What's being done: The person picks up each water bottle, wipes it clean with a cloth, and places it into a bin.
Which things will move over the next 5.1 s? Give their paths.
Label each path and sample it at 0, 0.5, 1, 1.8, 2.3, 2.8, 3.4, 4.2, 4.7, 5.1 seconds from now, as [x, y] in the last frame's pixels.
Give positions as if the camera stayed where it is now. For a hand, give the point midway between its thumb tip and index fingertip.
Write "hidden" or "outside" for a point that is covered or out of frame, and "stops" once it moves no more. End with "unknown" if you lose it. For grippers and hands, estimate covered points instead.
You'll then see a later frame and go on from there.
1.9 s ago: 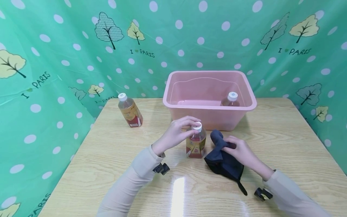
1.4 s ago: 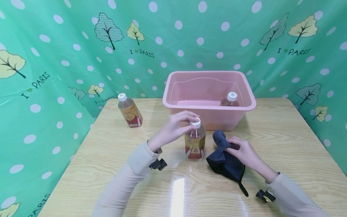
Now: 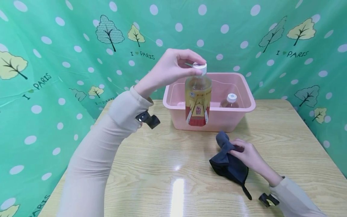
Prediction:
tea bottle with white cap: [198, 98] [204, 82] [206, 81] [208, 92] [209, 98] [209, 101] stops
left hand: [202, 67] [208, 51] [210, 53] [212, 74] [213, 84] [212, 91] [210, 95] [210, 96] [209, 94] [201, 95]

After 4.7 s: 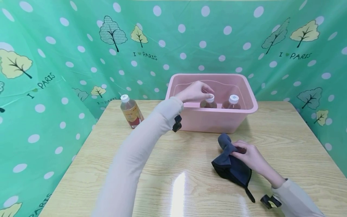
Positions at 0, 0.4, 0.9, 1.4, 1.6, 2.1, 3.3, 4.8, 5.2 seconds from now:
tea bottle with white cap: [132, 113] [132, 113] [132, 113] [132, 113] [132, 113] [132, 113] [133, 113] [144, 117] [152, 120]
left hand: [212, 95] [203, 96] [187, 94] [165, 92] [156, 91] [136, 92] [123, 94] [134, 101] [142, 103]

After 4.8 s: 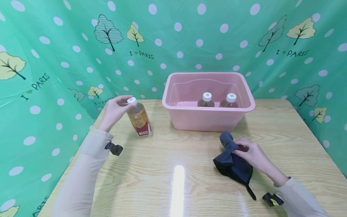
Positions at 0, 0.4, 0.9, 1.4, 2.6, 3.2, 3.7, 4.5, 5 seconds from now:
tea bottle with white cap: [139, 118] [146, 121] [161, 124] [176, 132] [195, 142] stops
dark gray cloth: [233, 162] [232, 161] [231, 161] [229, 159] [221, 152] [218, 150] [214, 149] [214, 153] [216, 157]
left hand: [131, 101] [139, 103] [156, 106] [173, 116] [196, 127] [198, 131] stops
right hand: [232, 149] [232, 149] [231, 148] [229, 146] [221, 139] [216, 136] [212, 135] [210, 139] [209, 143]

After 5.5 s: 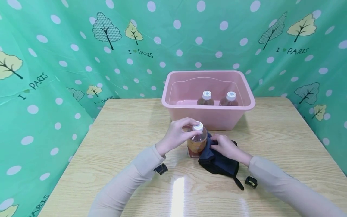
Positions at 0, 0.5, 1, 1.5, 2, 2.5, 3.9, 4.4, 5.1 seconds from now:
dark gray cloth: [217, 160] [216, 157] [215, 151] [214, 150] [212, 151] [214, 155] [220, 160] [224, 161] [225, 161]
right hand: [208, 144] [210, 143] [211, 136] [211, 135] [211, 137] [210, 141] [215, 145] [220, 148] [223, 148]

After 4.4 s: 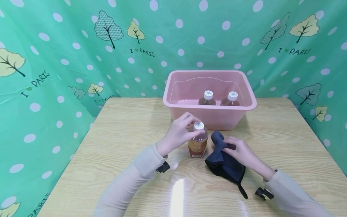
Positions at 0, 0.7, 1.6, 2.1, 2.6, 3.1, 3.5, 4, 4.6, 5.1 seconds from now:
dark gray cloth: [224, 161] [226, 161] [225, 161] [223, 160] [219, 155] [216, 150] [213, 148] [212, 149] [212, 155] [216, 163]
right hand: [221, 147] [224, 148] [223, 149] [223, 146] [220, 143] [215, 137] [213, 135] [212, 137] [211, 142] [210, 146]

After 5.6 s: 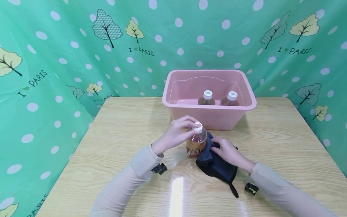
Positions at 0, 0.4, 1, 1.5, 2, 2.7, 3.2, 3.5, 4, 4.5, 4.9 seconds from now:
dark gray cloth: [216, 163] [213, 153] [213, 148] [213, 149] [215, 157] [216, 159] [213, 151] [213, 149] [212, 151] [213, 155] [216, 160]
right hand: [209, 146] [212, 139] [212, 136] [211, 137] [210, 142] [210, 143] [212, 138] [212, 137] [212, 138] [210, 142] [209, 144]

